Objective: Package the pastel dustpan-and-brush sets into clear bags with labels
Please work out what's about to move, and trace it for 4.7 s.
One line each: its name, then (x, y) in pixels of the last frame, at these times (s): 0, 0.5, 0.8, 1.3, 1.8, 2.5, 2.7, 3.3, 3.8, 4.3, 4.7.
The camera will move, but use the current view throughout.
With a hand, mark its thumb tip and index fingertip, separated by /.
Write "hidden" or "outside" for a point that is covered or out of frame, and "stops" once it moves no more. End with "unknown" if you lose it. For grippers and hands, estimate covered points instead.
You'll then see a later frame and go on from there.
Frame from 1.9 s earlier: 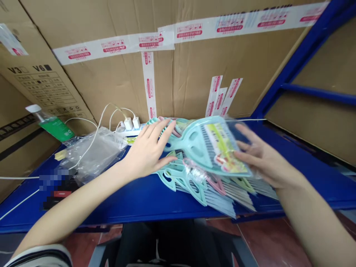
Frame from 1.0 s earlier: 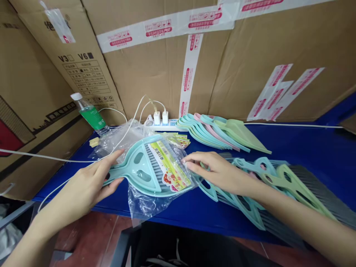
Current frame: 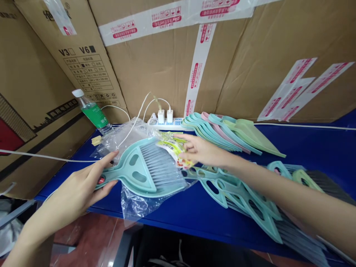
mint dustpan: (144, 172) (133, 167) (148, 169) (171, 158) (211, 156) (226, 158) (224, 159) (210, 174) (214, 175) (223, 122) (262, 126)
mint hand brush: (145, 168) (133, 161) (149, 161) (170, 153) (211, 149) (226, 151) (223, 152) (208, 165) (225, 163) outside outside
yellow-green label card: (175, 151) (194, 143) stops
clear plastic bag: (150, 182) (139, 175) (154, 178) (170, 161) (163, 151) (130, 147) (132, 143) hidden hidden hidden hidden
left hand: (117, 181)/(121, 151) (99, 176)/(101, 140) (120, 172)/(123, 135) (156, 202)/(174, 182) (143, 166)/(163, 163) (115, 162)/(126, 152) (134, 154)/(132, 145) (187, 170)/(180, 157) (193, 175)/(190, 162) (205, 129)/(194, 118) (250, 121)/(243, 114)
right hand: (177, 156)/(169, 136) (177, 152)/(170, 149) (178, 160)/(172, 159) (189, 158)/(182, 152) (237, 150)/(225, 147) (256, 166)/(247, 150) (254, 167)/(245, 151) (258, 163)/(240, 151) (219, 192)/(224, 195) outside/(350, 198) (348, 202)/(351, 213)

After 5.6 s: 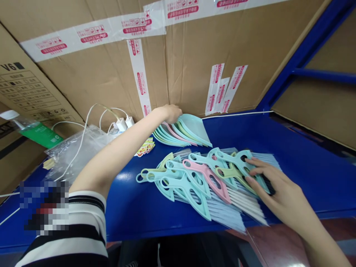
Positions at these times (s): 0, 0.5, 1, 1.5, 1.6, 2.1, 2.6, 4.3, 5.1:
mint dustpan: (194, 128) (194, 127) (197, 127) (201, 128) stops
mint hand brush: (254, 167) (254, 169) (254, 169) (254, 168) (253, 167) (251, 164) (240, 167) (245, 164) (245, 164)
left hand: (174, 122)/(178, 118) (173, 123)/(178, 119) (175, 122)/(178, 120) (176, 121)/(183, 117) (173, 122)/(183, 119) (148, 191)/(151, 160) (155, 180)/(163, 164) (90, 162)/(97, 149) (124, 166)/(127, 150)
right hand: (244, 175)/(247, 177) (245, 176)/(246, 177) (245, 177)/(246, 177) (245, 176)/(246, 176) (244, 176)/(245, 172) (246, 173)/(238, 157) (231, 176)/(225, 158) (233, 177)/(223, 157) (241, 166)/(230, 150)

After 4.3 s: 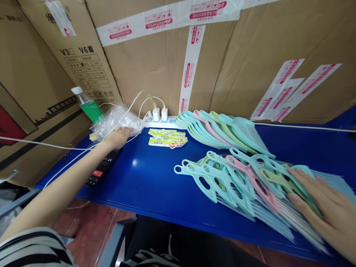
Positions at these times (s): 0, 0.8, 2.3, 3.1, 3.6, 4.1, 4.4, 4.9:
mint hand brush: (311, 182) (311, 182) (290, 176) (293, 181) (296, 185) (287, 184) (283, 180) (284, 177)
pile of pastel brushes: (256, 189) (256, 189) (243, 182) (243, 181) (241, 183) (238, 185) (235, 182) (238, 182)
left hand: (127, 140)/(132, 130) (162, 151)/(164, 136) (223, 163)/(237, 158) (192, 168)/(200, 160) (191, 174)/(195, 153) (179, 171)/(182, 159) (182, 170)/(186, 156) (183, 169)/(185, 154)
right hand: (290, 194)/(276, 168) (307, 185)/(288, 163) (268, 183)/(257, 160) (272, 198)/(266, 171) (297, 200)/(291, 175) (293, 202)/(283, 179) (287, 200)/(281, 176) (290, 198)/(287, 177)

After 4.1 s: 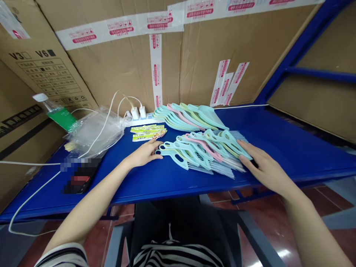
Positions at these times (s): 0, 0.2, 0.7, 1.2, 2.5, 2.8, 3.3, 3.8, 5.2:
mint hand brush: (234, 143) (231, 141) (232, 140) (232, 140) (239, 140) stops
pile of pastel brushes: (206, 152) (204, 151) (206, 150) (208, 150) (214, 148) (213, 148) (218, 146) stops
left hand: (163, 157)/(165, 146) (166, 155)/(167, 144) (167, 154)/(166, 142) (165, 155)/(162, 142) (172, 143)/(170, 142) (168, 143)/(170, 137) (155, 156)/(149, 163) (153, 157)/(149, 160) (151, 158)/(147, 162)
right hand: (238, 153)/(232, 142) (234, 153)/(231, 140) (236, 151)/(234, 140) (247, 148)/(238, 141) (235, 151)/(239, 140) (241, 152)/(241, 140) (200, 153)/(209, 163) (152, 141)/(154, 143) (184, 150)/(170, 147)

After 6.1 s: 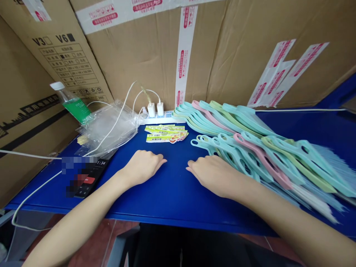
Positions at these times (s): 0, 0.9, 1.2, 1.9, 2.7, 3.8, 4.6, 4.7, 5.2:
mint dustpan: (251, 121) (251, 121) (251, 121) (251, 121) (251, 121) hidden (213, 121) (203, 131) (179, 166)
mint hand brush: (316, 160) (316, 160) (316, 160) (316, 160) (316, 160) (329, 160) (330, 163) (344, 166) (262, 142)
left hand: (163, 161)/(154, 167) (165, 162)/(155, 169) (162, 161)/(155, 167) (151, 160)/(161, 162) (170, 159)/(170, 162) unknown
right hand: (189, 167)/(196, 175) (195, 161)/(192, 164) (190, 162)/(191, 165) (187, 170)/(180, 172) (279, 179)/(271, 182) (331, 166)/(324, 172) (325, 167)/(325, 181) (329, 166)/(341, 184) (251, 168)/(246, 169)

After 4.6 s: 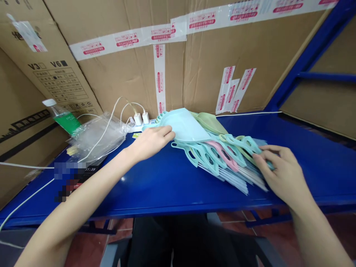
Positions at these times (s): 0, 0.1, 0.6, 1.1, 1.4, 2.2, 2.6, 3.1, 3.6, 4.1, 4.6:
mint dustpan: (182, 126) (176, 135) (160, 165) (154, 171) (155, 168) (158, 172) (160, 174) (160, 175) (161, 175) (157, 179) (157, 178)
mint hand brush: (258, 151) (264, 151) (209, 138) (158, 158) (158, 164) (158, 169) (159, 170) (159, 171) (159, 171) (155, 175) (155, 175)
yellow-green label card: (150, 141) (150, 141) (150, 141) (150, 141) (150, 141) (150, 141) (150, 141) (150, 141) (150, 141) (150, 141) (162, 139)
left hand: (166, 136)/(166, 140) (158, 144)/(159, 149) (141, 177)/(142, 182) (142, 183)/(146, 184) (126, 163)/(131, 163) (136, 164)/(140, 169) (139, 163)/(143, 169) (141, 164)/(144, 170) (141, 167)/(144, 169) (135, 164)/(136, 170) (164, 146)/(158, 145)
right hand: (252, 153)/(256, 163) (253, 152)/(261, 163) (201, 157)/(199, 158) (154, 173)/(159, 171) (150, 181)/(154, 176) (154, 190)/(146, 167) (154, 191)/(145, 169) (154, 189)/(145, 170) (154, 190)/(145, 171) (158, 185)/(152, 163) (159, 176)/(155, 161)

